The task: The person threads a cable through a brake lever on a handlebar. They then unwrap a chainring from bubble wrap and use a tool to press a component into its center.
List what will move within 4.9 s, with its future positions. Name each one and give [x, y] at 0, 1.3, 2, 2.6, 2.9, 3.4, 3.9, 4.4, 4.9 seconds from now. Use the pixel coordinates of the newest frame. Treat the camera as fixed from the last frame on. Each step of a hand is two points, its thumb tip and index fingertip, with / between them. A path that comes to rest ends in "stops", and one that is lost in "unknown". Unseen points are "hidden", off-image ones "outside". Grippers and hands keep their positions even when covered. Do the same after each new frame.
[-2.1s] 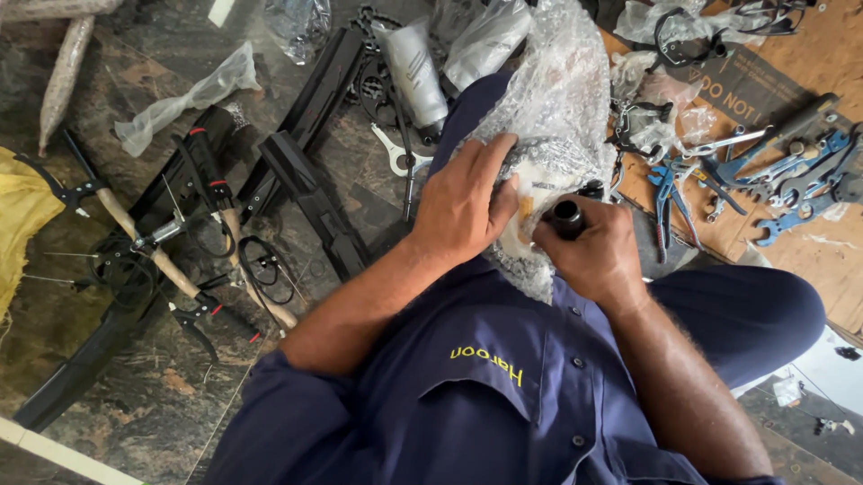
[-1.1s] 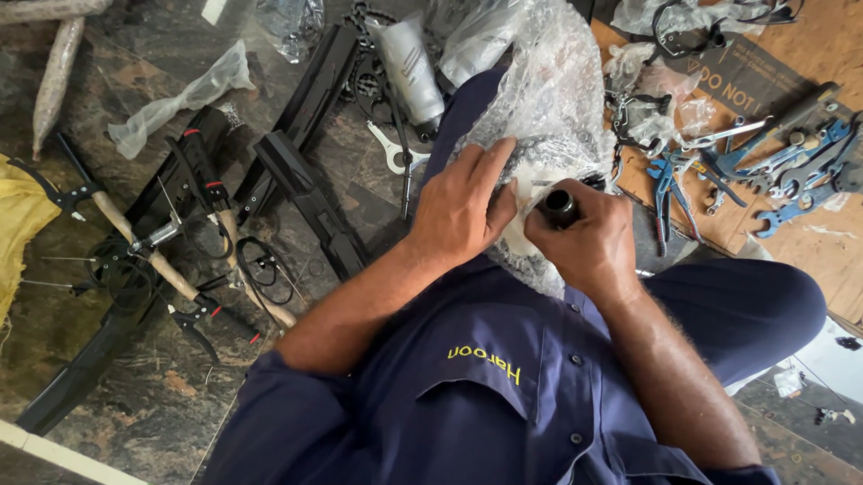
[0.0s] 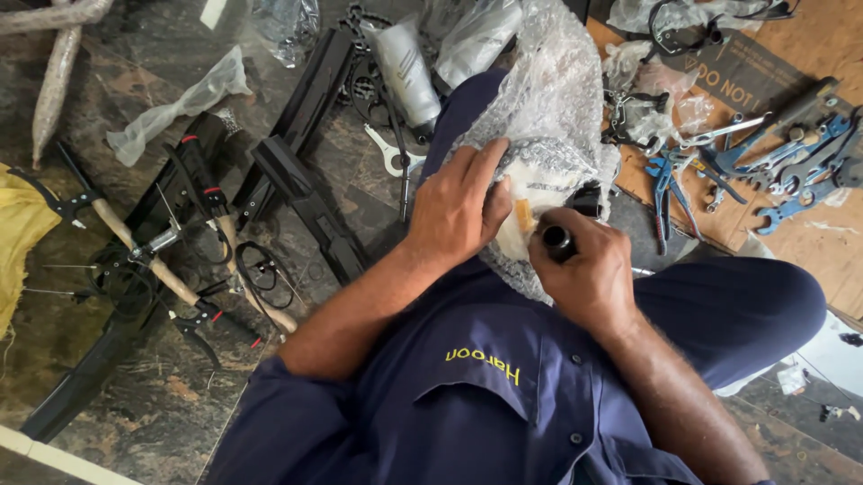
black metal seat post tube: [557, 241] [558, 236] [568, 232] [557, 229] [554, 238] [585, 238] [596, 236] [599, 234] [586, 247]
right hand: [534, 238]/[544, 219] [533, 236]/[543, 215] [538, 232]/[548, 221] [531, 224]/[543, 219] [531, 231]/[545, 221] [549, 239]/[561, 234] [549, 233]/[561, 200] [552, 232]/[571, 224] [547, 231]/[563, 227]

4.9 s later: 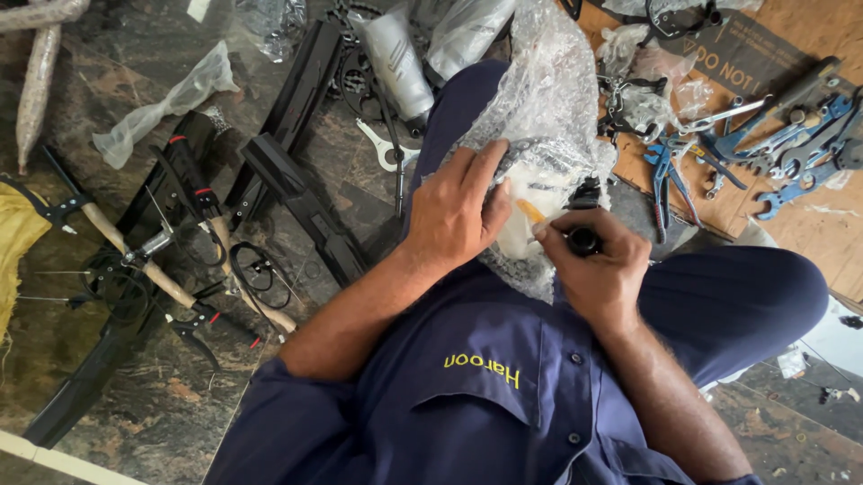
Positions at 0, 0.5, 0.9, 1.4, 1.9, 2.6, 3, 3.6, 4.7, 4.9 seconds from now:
bubble-wrapped bicycle saddle: [538, 154] [537, 155] [538, 155] [536, 155] [533, 153] [500, 148] [515, 149] [524, 147] [531, 158] [532, 159]
black metal seat post tube: [581, 241] [571, 236] [573, 232] [584, 226] [557, 218] [565, 216] [562, 227] [559, 232] [550, 235] [549, 238]
left hand: [506, 184]/[500, 138] [507, 184]/[501, 140] [508, 184]/[502, 139] [508, 184]/[504, 138] [510, 184]/[507, 141] [501, 233]/[488, 207] [516, 242]/[509, 228] [504, 204]/[522, 188] [513, 213]/[491, 137] [511, 212]/[488, 136]
right hand: [541, 226]/[558, 222] [534, 225]/[546, 214] [531, 230]/[541, 221] [538, 218]/[549, 211] [541, 208]/[553, 197] [515, 219]/[525, 208] [528, 236]/[533, 223] [526, 245]/[528, 241] [517, 236]/[522, 231] [519, 246]/[526, 229]

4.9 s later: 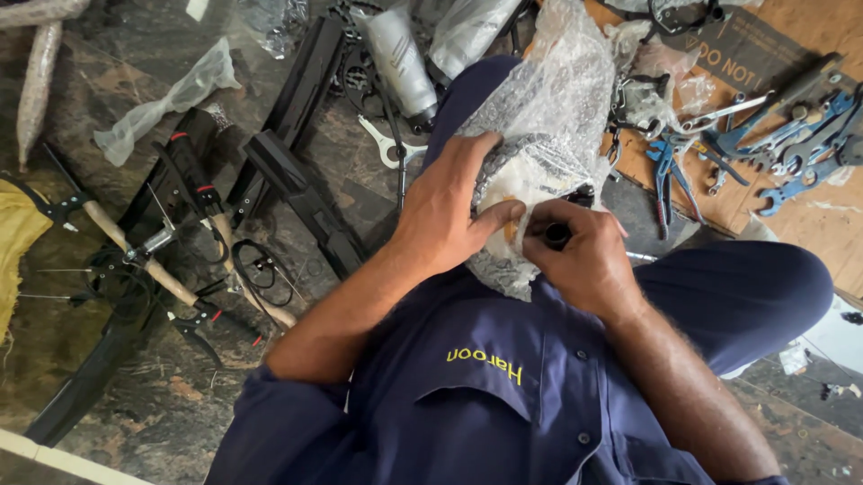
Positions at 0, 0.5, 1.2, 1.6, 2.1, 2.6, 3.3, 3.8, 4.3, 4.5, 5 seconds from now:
bubble-wrapped bicycle saddle: [539, 155] [547, 152] [549, 155] [551, 155] [551, 154] [555, 153] [552, 152] [555, 156] [555, 157] [563, 157] [561, 154]
black metal seat post tube: [556, 234] [552, 235] [550, 237] [550, 240] [559, 237] [572, 230] [584, 219] [591, 221] [591, 229] stops
left hand: [518, 208]/[496, 131] [522, 201]/[510, 120] [509, 210]/[520, 130] [515, 209]/[519, 133] [518, 210]/[516, 135] [520, 209]/[521, 134] [519, 207]/[533, 135] [522, 215]/[541, 141] [523, 203]/[533, 138] [522, 201]/[532, 139] [521, 209]/[535, 144]
right hand: [525, 242]/[532, 226] [524, 240]/[533, 222] [527, 246]/[536, 231] [526, 250]/[536, 236] [527, 242]/[535, 232] [543, 228]/[544, 216] [553, 217]/[549, 212] [556, 221]/[553, 216] [551, 229]/[553, 224] [545, 229]/[556, 222] [548, 226]/[559, 214]

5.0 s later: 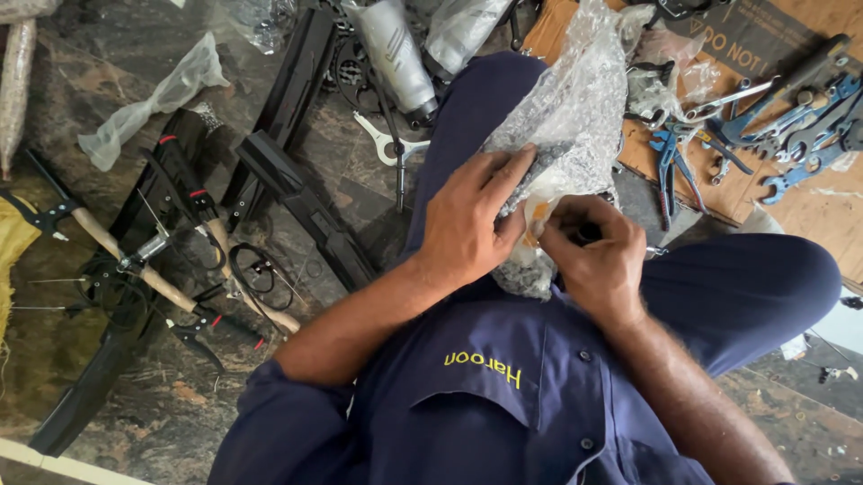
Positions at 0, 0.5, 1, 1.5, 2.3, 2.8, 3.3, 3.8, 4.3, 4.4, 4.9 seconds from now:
bubble-wrapped bicycle saddle: [556, 151] [555, 150] [527, 188] [540, 161] [571, 153] [567, 140] [565, 152] stops
black metal seat post tube: [587, 232] [577, 235] [734, 172] [535, 108] [616, 185] [584, 192] [693, 211] [625, 161] [591, 171] [664, 185] [673, 156]
left hand: [517, 208]/[529, 142] [514, 205]/[527, 142] [482, 177]/[507, 128] [503, 134]/[493, 108] [535, 175]/[530, 168] [532, 176]/[527, 169] [528, 169]/[523, 164] [522, 175]/[521, 161] [510, 194]/[507, 144] [509, 194]/[504, 145] [507, 197]/[525, 158]
right hand: [545, 223]/[556, 211] [538, 227]/[547, 217] [719, 188]/[753, 128] [554, 154]/[569, 100] [585, 194]/[617, 158] [616, 198]/[658, 174] [601, 192]/[649, 160] [569, 174]/[597, 132] [570, 189]/[600, 149] [576, 189]/[606, 149] [607, 185]/[620, 140]

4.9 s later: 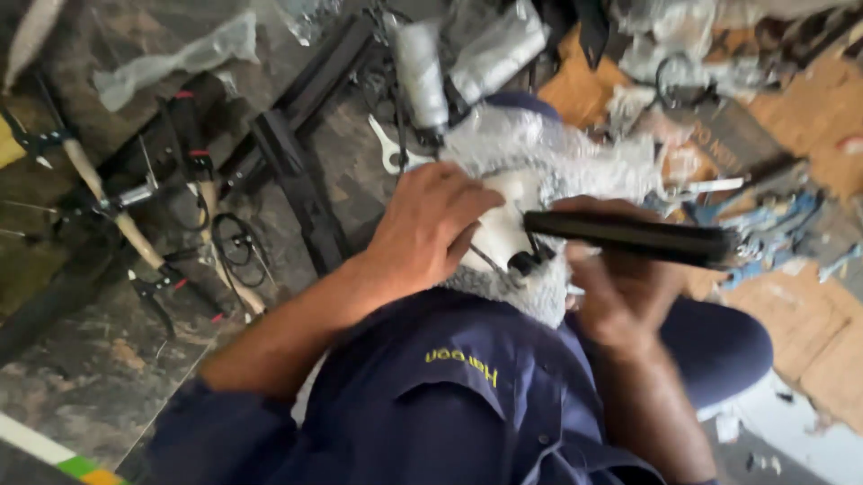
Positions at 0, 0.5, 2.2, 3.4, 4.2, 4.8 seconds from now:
bubble-wrapped bicycle saddle: [535, 202] [542, 205] [505, 146] [485, 121] [486, 134] [472, 122]
black metal seat post tube: [627, 236] [698, 304] hidden [799, 210] [718, 164] hidden
left hand: [473, 229]/[498, 197] [542, 279]/[552, 227] [506, 233]/[481, 152] [504, 222]/[469, 157] [503, 223]/[472, 159] [496, 204]/[466, 145]
right hand: [564, 244]/[585, 207] [623, 299]/[659, 270] [538, 222]/[544, 207] [740, 205]/[772, 190] [608, 231]/[688, 200] [548, 234]/[571, 205]

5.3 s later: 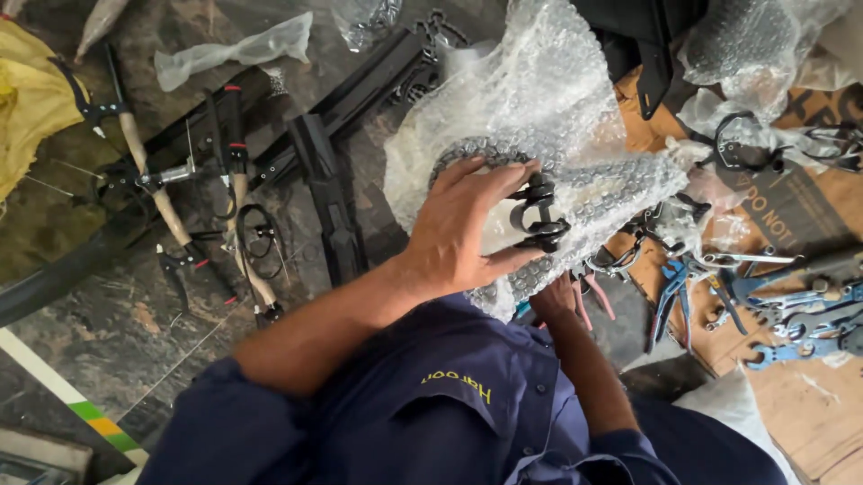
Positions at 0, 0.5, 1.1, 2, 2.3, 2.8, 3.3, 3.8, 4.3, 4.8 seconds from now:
bubble-wrapped bicycle saddle: [526, 168] [530, 167] [508, 140] [529, 161] [527, 160] [528, 168] [594, 203] [619, 231] [609, 168] [565, 196]
black metal seat post tube: hidden [673, 229] [583, 209] [612, 254] [604, 251] [617, 259] [565, 164] [604, 144] [565, 137] [527, 132]
silver ring wrench: [752, 259] [752, 259] [752, 259] [752, 259] [752, 259] [752, 259] [752, 259] [752, 259] [723, 275] [753, 290]
left hand: [538, 253]/[515, 172] [535, 254]/[531, 175] [526, 245]/[533, 166] [546, 237]/[547, 199] [537, 232]/[531, 191] [549, 236]/[551, 198] [581, 224]/[560, 173] [618, 181]/[602, 191] [613, 123]/[590, 138] [552, 148]/[528, 164]
right hand: [523, 283]/[523, 258] [643, 241]/[650, 234] [546, 222]/[639, 203] [492, 283]/[525, 258] [425, 283]/[450, 266] [388, 329]/[435, 333] [552, 267]/[579, 263] [706, 253]/[715, 256] [744, 281]/[745, 268] [784, 310]/[813, 299]

